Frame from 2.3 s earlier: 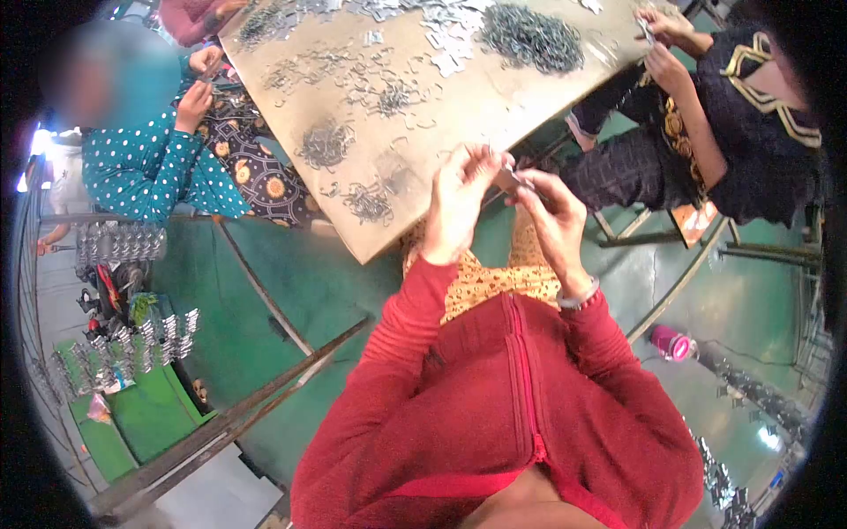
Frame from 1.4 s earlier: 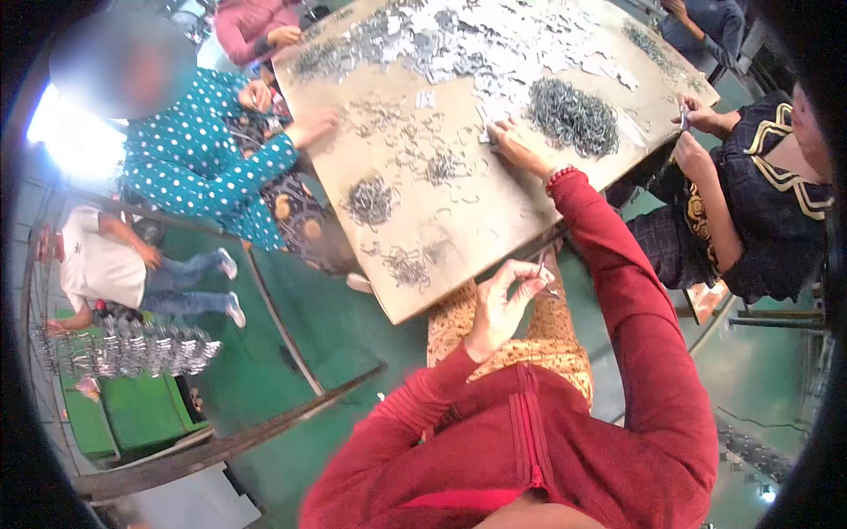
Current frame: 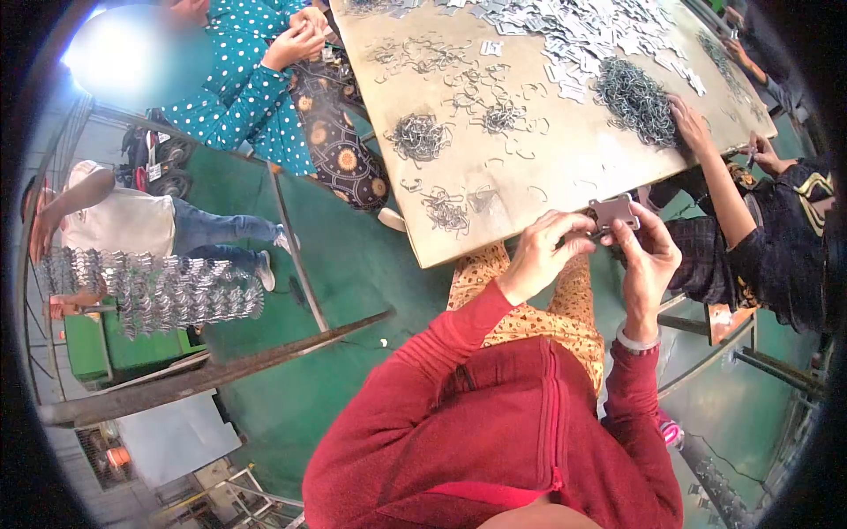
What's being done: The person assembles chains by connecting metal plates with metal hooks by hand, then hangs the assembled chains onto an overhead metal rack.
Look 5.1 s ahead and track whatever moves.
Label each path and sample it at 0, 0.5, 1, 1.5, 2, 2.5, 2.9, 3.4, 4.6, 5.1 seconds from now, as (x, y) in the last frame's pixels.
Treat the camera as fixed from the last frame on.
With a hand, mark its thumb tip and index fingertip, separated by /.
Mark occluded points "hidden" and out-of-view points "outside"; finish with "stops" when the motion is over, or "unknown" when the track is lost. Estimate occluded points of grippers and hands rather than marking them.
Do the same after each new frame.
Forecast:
chain of metal plates and hooks: (594, 238) (603, 230) (616, 259) (610, 270) (628, 290) (637, 294) (636, 292) (622, 291) (620, 279) (617, 281)
flat metal plate: (613, 213) (626, 211) (641, 238) (638, 248) (653, 271) (663, 282) (661, 280) (654, 274) (639, 262) (635, 260)
left hand: (582, 232)/(580, 223) (472, 93)/(465, 89) (478, 97)/(473, 94) (504, 100)/(502, 100) (543, 160)/(546, 157) (539, 178)/(539, 174) (610, 161)/(610, 159) (531, 213)/(525, 208) (486, 118)/(480, 114) (500, 93)/(497, 91)
right hand: (619, 224)/(628, 201) (630, 226)/(639, 204) (643, 253)/(653, 233) (643, 262)/(653, 241) (659, 285)/(666, 267) (669, 296)/(680, 279) (667, 295)/(677, 278) (661, 287)/(672, 270) (645, 275)/(654, 257) (644, 270)/(650, 254)

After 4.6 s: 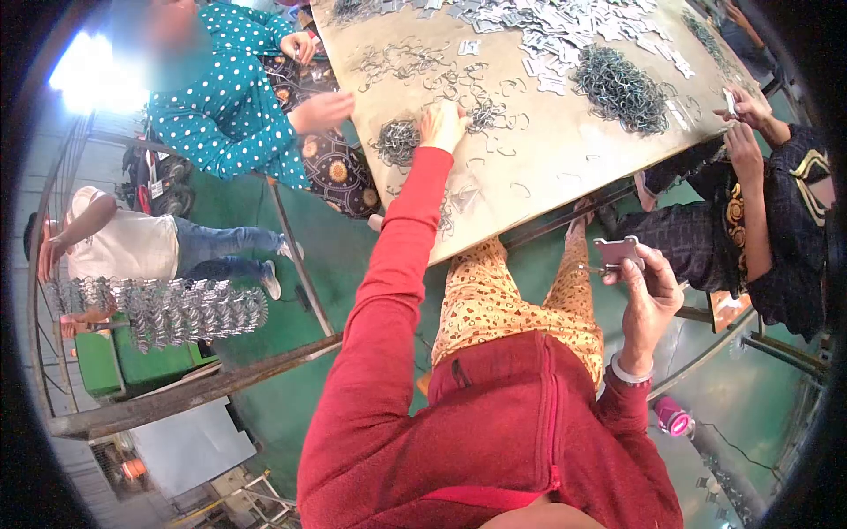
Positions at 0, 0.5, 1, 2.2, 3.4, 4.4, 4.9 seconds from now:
chain of metal plates and hooks: (600, 270) (598, 272) (584, 283) (586, 273) (590, 277) (589, 250) (574, 241)
small metal hook: hidden hidden hidden (464, 114) (572, 181) hidden hidden
left hand: (464, 119)/(459, 115) (474, 94)/(472, 91) (479, 121)/(481, 113) (469, 121)/(464, 121) (565, 190)/(567, 188) (588, 260)/(582, 251) (571, 244)/(567, 237)
right hand: (626, 265)/(633, 245) (626, 259)/(630, 242) (615, 270)/(619, 253) (610, 263)/(614, 246) (615, 270)/(619, 252) (588, 137)/(586, 123) (565, 91)/(558, 82)

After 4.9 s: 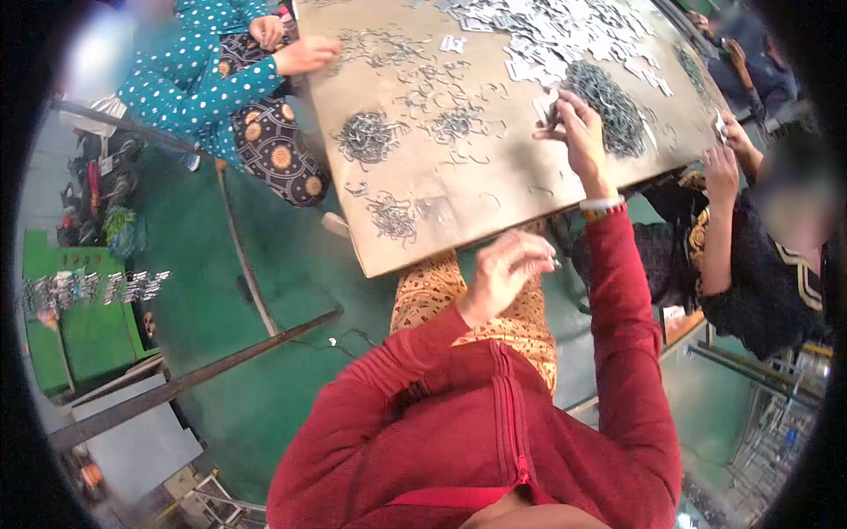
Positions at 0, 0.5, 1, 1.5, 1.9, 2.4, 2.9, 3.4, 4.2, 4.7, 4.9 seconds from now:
chain of metal plates and hooks: (551, 262) (549, 261) (550, 250) (568, 242) (569, 271) (559, 277) (577, 243) (553, 249) (555, 260) (536, 247) (533, 241)
flat metal plate: (551, 111) (585, 217) (575, 227) (575, 228) (582, 245) (579, 254) hidden hidden hidden hidden hidden
flat metal plate: hidden hidden hidden hidden hidden hidden hidden (552, 72) (569, 242) (555, 227) (558, 224)
left hand: (546, 264)/(544, 257) (551, 244)/(548, 237) (553, 261)/(546, 251) (507, 83)/(506, 79) (524, 101)/(521, 98) (588, 236)/(589, 232) (570, 250)/(570, 241) (551, 257)/(552, 245) (557, 248)/(555, 244) (520, 215)/(517, 199) (430, 88)/(422, 91)
right hand: (554, 105)/(548, 94) (578, 234)/(582, 194) (579, 231)/(587, 208) (589, 233)/(586, 225) (597, 248)/(594, 240) (592, 261)/(592, 250) (596, 136)/(594, 122) (556, 64)/(558, 58) (582, 227)/(586, 219) (564, 245)/(577, 238) (564, 240)/(577, 233)

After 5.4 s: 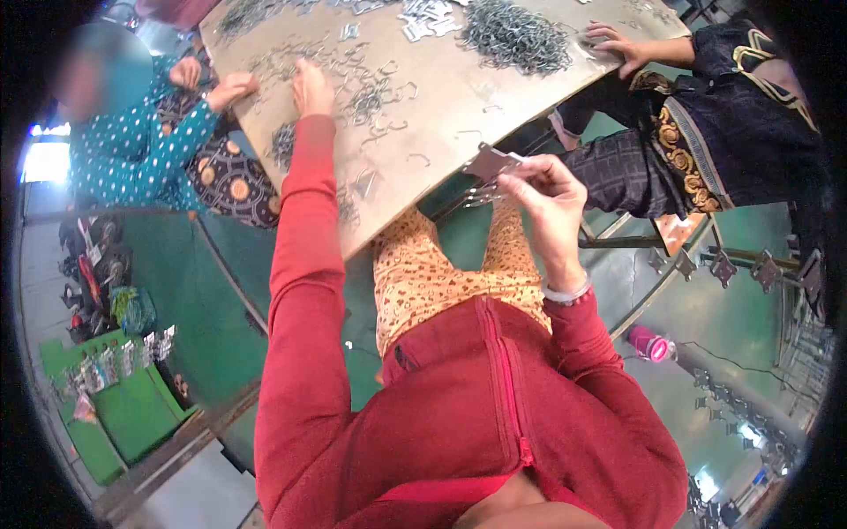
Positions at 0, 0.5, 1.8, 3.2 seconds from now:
chain of metal plates and hooks: (484, 194) (492, 213) (475, 173) (479, 197)
flat metal plate: hidden hidden (407, 16) (484, 147)
small metal hook: (299, 62) (489, 149) hidden hidden
left hand: (322, 74)/(309, 64) (480, 159)/(482, 153) (478, 183)/(469, 174) (477, 195)/(473, 190)
right hand: (503, 182)/(515, 170) (513, 193)/(522, 181) (412, 30)/(410, 16) (496, 141)/(495, 140)

